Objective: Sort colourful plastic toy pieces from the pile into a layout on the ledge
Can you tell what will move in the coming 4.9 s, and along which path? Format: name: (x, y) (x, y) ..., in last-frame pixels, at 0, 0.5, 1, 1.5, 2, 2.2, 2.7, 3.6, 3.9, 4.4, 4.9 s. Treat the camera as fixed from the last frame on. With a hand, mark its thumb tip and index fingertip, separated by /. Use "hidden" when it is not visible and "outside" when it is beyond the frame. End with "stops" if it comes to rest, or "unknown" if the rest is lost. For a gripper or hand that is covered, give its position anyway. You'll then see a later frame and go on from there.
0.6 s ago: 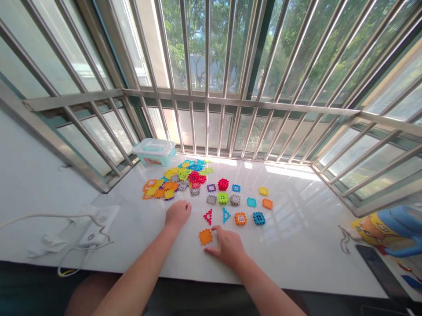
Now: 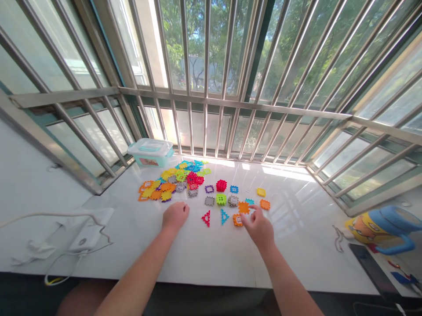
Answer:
solid orange square tile: (243, 208) (265, 204) stops
grey square frame piece: (193, 192) (193, 192) (193, 192) (193, 192) (194, 193) (192, 194) (192, 199) (190, 203) (188, 214) (195, 243) (195, 243)
left hand: (186, 206)/(184, 212) (185, 206)/(184, 212) (185, 206)/(184, 212) (185, 206)/(184, 211) (191, 206)/(194, 195) (189, 205)/(192, 194) (191, 206)/(190, 205) (191, 207)/(191, 202) (190, 217)/(191, 212) (186, 216)/(184, 215) (177, 202)/(177, 207)
right hand: (243, 215)/(250, 209) (265, 207)/(272, 206) (264, 207)/(273, 207) (264, 207)/(272, 206) (264, 207)/(273, 206) (265, 207)/(273, 206) (265, 206)/(272, 206) (266, 207)/(272, 206) (267, 206)/(272, 206) (267, 206)/(272, 206) (260, 214)/(261, 213)

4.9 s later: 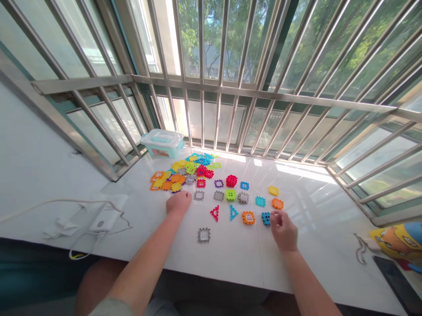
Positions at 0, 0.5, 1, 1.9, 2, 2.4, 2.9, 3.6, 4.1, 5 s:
grey square frame piece: (204, 235) (204, 236) (245, 198) (245, 196) (245, 196) (242, 196) (242, 196) (242, 196) (242, 196) hidden
grey square frame piece: (199, 195) (199, 195) (199, 195) (199, 195) (199, 195) (199, 195) (197, 197) (212, 250) (240, 211) (244, 196)
right hand: (272, 213)/(273, 212) (205, 245)/(202, 231) (241, 201)/(245, 192) (244, 198)/(247, 189) (244, 198)/(247, 189) (235, 197)/(235, 192) (202, 208)/(197, 200) (214, 260)/(211, 255) (238, 216)/(238, 213) (244, 198)/(246, 194)

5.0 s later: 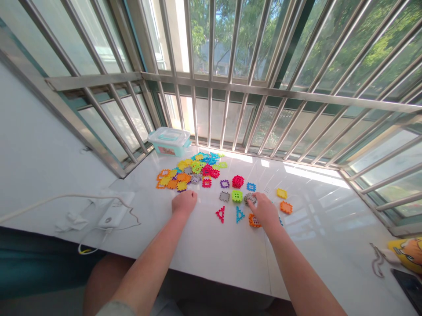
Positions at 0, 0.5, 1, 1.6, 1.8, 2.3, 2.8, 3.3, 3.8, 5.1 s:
solid yellow square tile: (182, 186) (182, 186) (182, 186) (190, 188) (196, 196) (206, 238) (207, 243) (264, 215) (283, 193) (283, 193)
left hand: (192, 193)/(192, 198) (192, 193)/(191, 196) (189, 191)/(182, 184) (191, 192)/(189, 191) (197, 199)/(194, 197) (208, 244)/(204, 236) (205, 226)/(201, 232) (211, 191)/(206, 209) (208, 189)/(204, 205) (202, 184)/(205, 205)
right hand: (251, 201)/(253, 196) (273, 205)/(275, 205) (297, 232)/(299, 238) (297, 231)/(297, 238) (297, 231)/(298, 238) (288, 237)/(288, 241) (206, 255)/(208, 239) (263, 222)/(266, 215) (282, 193)/(289, 190) (273, 229)/(274, 233)

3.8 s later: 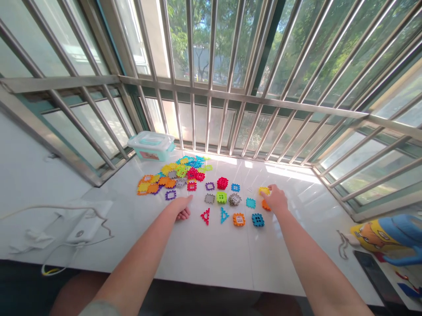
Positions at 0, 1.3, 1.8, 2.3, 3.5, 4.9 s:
purple square frame piece: (171, 195) (171, 195) (168, 195) (192, 205) (194, 225) (215, 246)
left hand: (193, 193)/(189, 209) (187, 188)/(190, 209) (173, 186)/(186, 199) (196, 208)/(185, 212) (200, 218)/(187, 224) (197, 204)/(186, 222)
right hand: (263, 192)/(269, 188) (253, 226)/(255, 229) (237, 248)/(242, 258) (238, 248)/(243, 257) (200, 244)/(197, 232) (215, 249)/(218, 239)

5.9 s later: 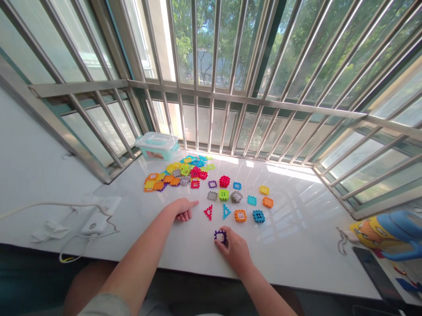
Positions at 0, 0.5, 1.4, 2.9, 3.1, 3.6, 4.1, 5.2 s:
right hand: (219, 240)/(221, 230) (223, 236)/(224, 228) (221, 237)/(221, 234) (217, 248)/(214, 236) (213, 249)/(215, 235) (219, 244)/(218, 233) (221, 240)/(218, 237) (223, 243)/(225, 244)

